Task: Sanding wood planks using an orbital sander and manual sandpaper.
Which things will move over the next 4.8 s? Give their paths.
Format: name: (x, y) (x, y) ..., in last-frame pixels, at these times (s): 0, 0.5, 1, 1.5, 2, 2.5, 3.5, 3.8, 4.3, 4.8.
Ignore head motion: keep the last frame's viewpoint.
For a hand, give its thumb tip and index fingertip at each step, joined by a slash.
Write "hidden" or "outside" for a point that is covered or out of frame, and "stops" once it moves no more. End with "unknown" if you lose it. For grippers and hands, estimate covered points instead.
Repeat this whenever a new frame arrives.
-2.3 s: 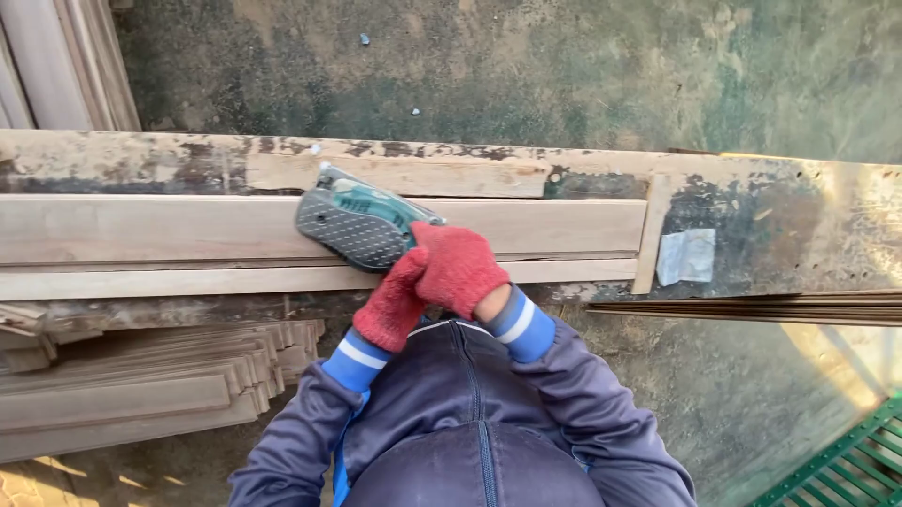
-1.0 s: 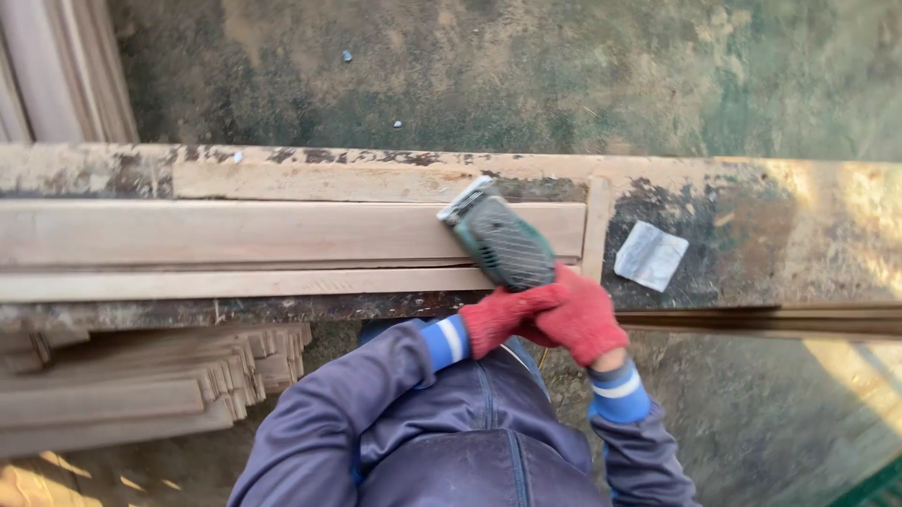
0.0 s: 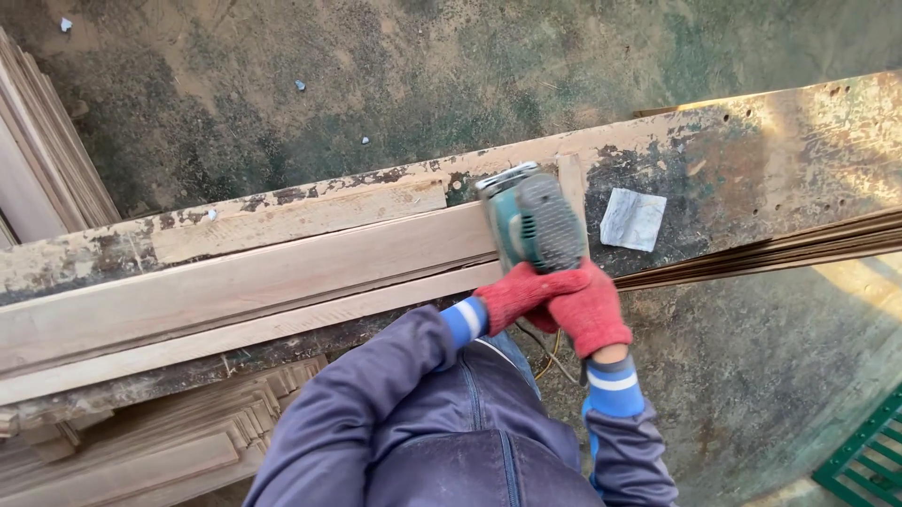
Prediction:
teal orbital sander: (533, 225) (508, 222) (572, 230) (499, 235) (584, 208) (466, 251) (572, 232) (473, 252) (289, 284) (228, 294)
left hand: (600, 274)/(572, 307) (558, 277)/(556, 266) (643, 290)/(607, 309) (566, 284)/(557, 278) (649, 268)/(614, 293) (554, 298)/(524, 289) (640, 293)/(605, 314) (541, 300)/(527, 320) (344, 321)/(360, 298) (290, 313)/(305, 299)
right hand: (536, 287)/(539, 278) (522, 292)/(527, 274) (560, 290)/(564, 283) (536, 288)/(536, 279) (576, 278)/(577, 267) (502, 307)/(507, 293) (569, 296)/(573, 287) (502, 310)/(511, 299) (340, 323)/(358, 314) (300, 321)/(319, 310)

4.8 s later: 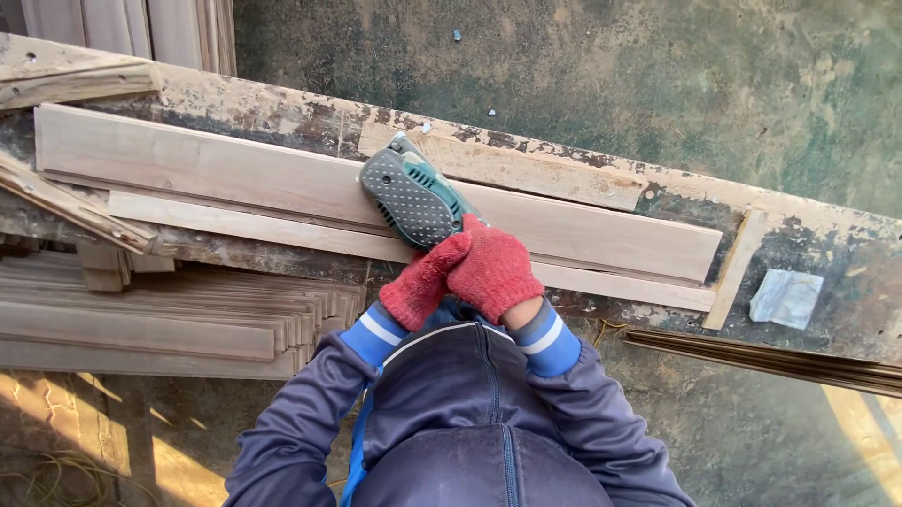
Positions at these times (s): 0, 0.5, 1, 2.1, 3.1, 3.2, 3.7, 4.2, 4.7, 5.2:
teal orbital sander: (414, 194) (542, 217) (708, 258) (725, 263) (276, 200) (250, 190) (293, 198) (421, 205) (573, 231) (690, 255)
left hand: (471, 236)/(472, 229) (601, 273)/(566, 252) (728, 323)/(680, 292) (752, 329)/(699, 343) (390, 227)/(407, 234) (366, 224)/(384, 229) (402, 234)/(413, 228) (514, 259)/(506, 241) (627, 286)/(600, 267) (713, 313)/(674, 300)
right hand: (483, 247)/(488, 245) (555, 271)/(557, 261) (665, 309)/(656, 299) (679, 321)/(670, 308) (393, 240)/(402, 229) (371, 226)/(381, 216) (409, 235)/(418, 224) (503, 241)/(511, 230) (608, 265)/(617, 254) (687, 290)/(698, 282)

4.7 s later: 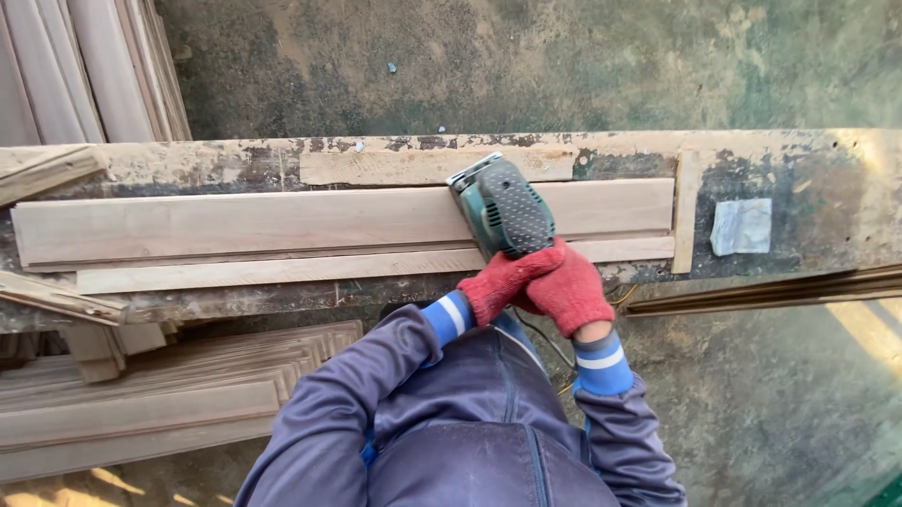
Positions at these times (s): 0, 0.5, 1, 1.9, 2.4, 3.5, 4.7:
teal orbital sander: (502, 210) (586, 217) (674, 212) (879, 213) (864, 227) (811, 208) (811, 208)
gray sandpaper piece: (741, 227) (741, 227) (741, 227) (741, 227) (741, 227) (560, 188) (547, 176)
left hand: (575, 258)/(554, 250) (661, 269)/(630, 268) (766, 261)/(722, 277) (792, 298)/(764, 309) (553, 253)/(548, 246) (317, 180)/(265, 140) (318, 183)/(270, 146)
right hand: (557, 244)/(565, 233) (637, 254)/(645, 245) (720, 250)/(731, 242) (871, 272)/(872, 260) (866, 259)/(873, 258) (516, 212)/(555, 180) (503, 212)/(532, 174)

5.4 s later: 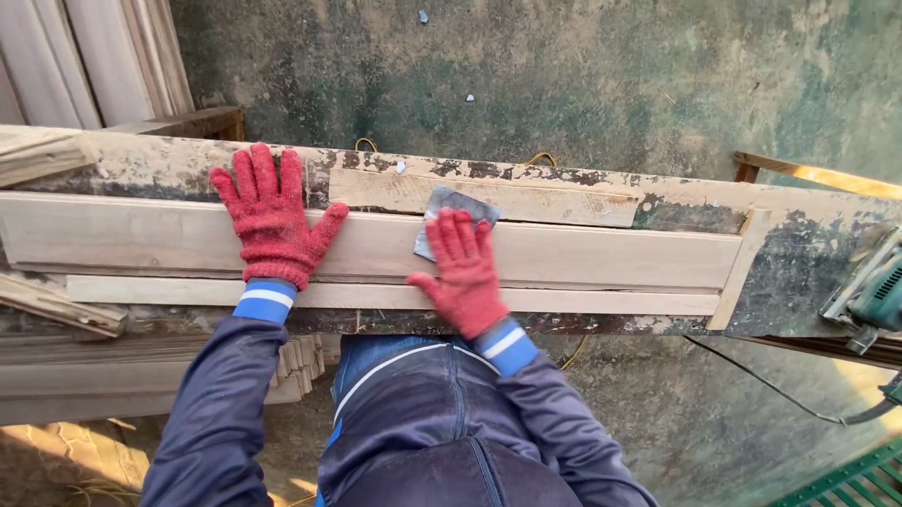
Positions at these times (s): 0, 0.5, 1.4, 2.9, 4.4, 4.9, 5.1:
gray sandpaper piece: (454, 220) (410, 237) (546, 250) (539, 262) (469, 240) (410, 239) (385, 238)
left hand: (348, 210)/(291, 154) (347, 208)/(290, 153) (337, 203)/(288, 154) (338, 208)/(289, 160) (320, 193)/(262, 151) (258, 200)/(180, 176) (258, 203)/(181, 177)
right hand: (402, 287)/(426, 221) (375, 314)/(382, 247) (471, 273)/(529, 239) (540, 270)/(554, 251) (427, 271)/(443, 225) (498, 300)/(475, 269) (368, 305)/(335, 275)

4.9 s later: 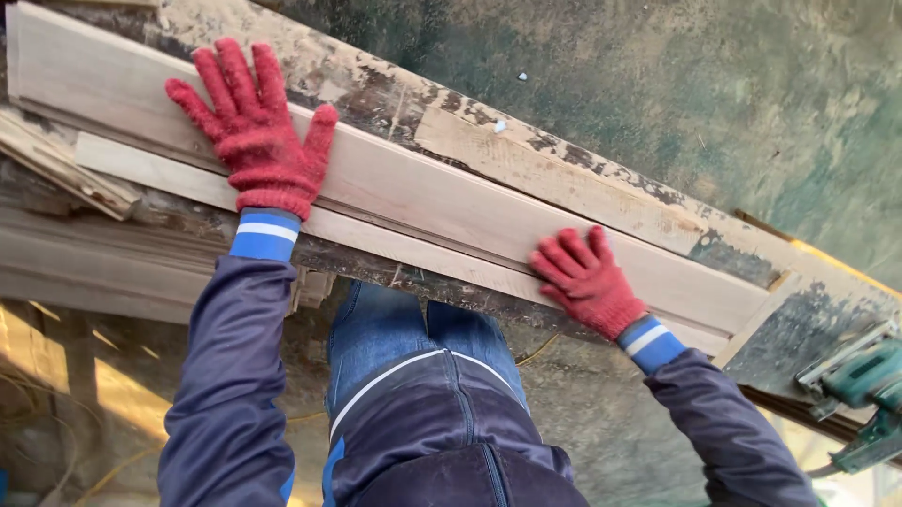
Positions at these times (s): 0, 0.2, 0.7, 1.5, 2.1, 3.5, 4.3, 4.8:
gray sandpaper piece: (495, 197) (473, 189) hidden hidden (521, 226) (578, 262) (571, 251) (572, 249)
left hand: (340, 100)/(264, 41) (338, 104)/(265, 43) (337, 97)/(269, 34) (340, 100)/(279, 36) (343, 101)/(283, 38) (430, 150)/(398, 77) stops
right hand: (542, 288)/(532, 250) (415, 253)/(391, 211) (401, 236)/(386, 191) (414, 184)/(444, 136) (492, 236)/(523, 195) (566, 281)/(581, 263) (569, 279)/(574, 259) (558, 275)/(577, 248)

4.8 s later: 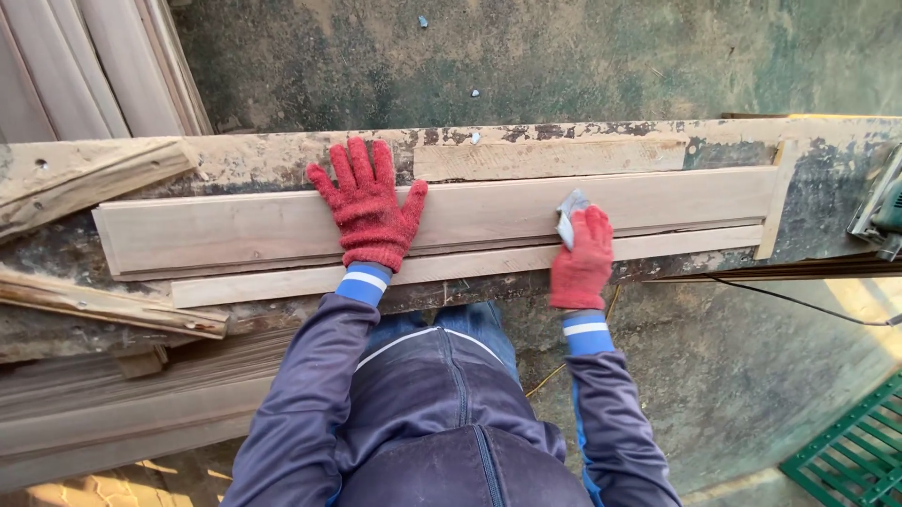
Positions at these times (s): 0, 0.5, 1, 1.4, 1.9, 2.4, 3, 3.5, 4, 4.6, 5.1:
gray sandpaper piece: (571, 215) (591, 205) (616, 201) (574, 226) (634, 219) (662, 215) (738, 200) (747, 198) (731, 222) (629, 230) (642, 236)
left hand: (427, 183)/(379, 143) (422, 181)/(379, 143) (414, 180)/(379, 143) (416, 179)/(380, 141) (415, 177)/(378, 136) (502, 174)/(491, 129) (549, 187)/(515, 141) stops
right hand: (570, 242)/(574, 212) (564, 214)/(593, 196) (587, 210)/(616, 190) (557, 244)/(574, 219) (619, 240)/(636, 218) (659, 234)/(675, 204) (720, 213)/(737, 197) (735, 208)/(747, 194) (713, 234)/(731, 216) (613, 249)/(645, 217) (638, 261)/(649, 230)

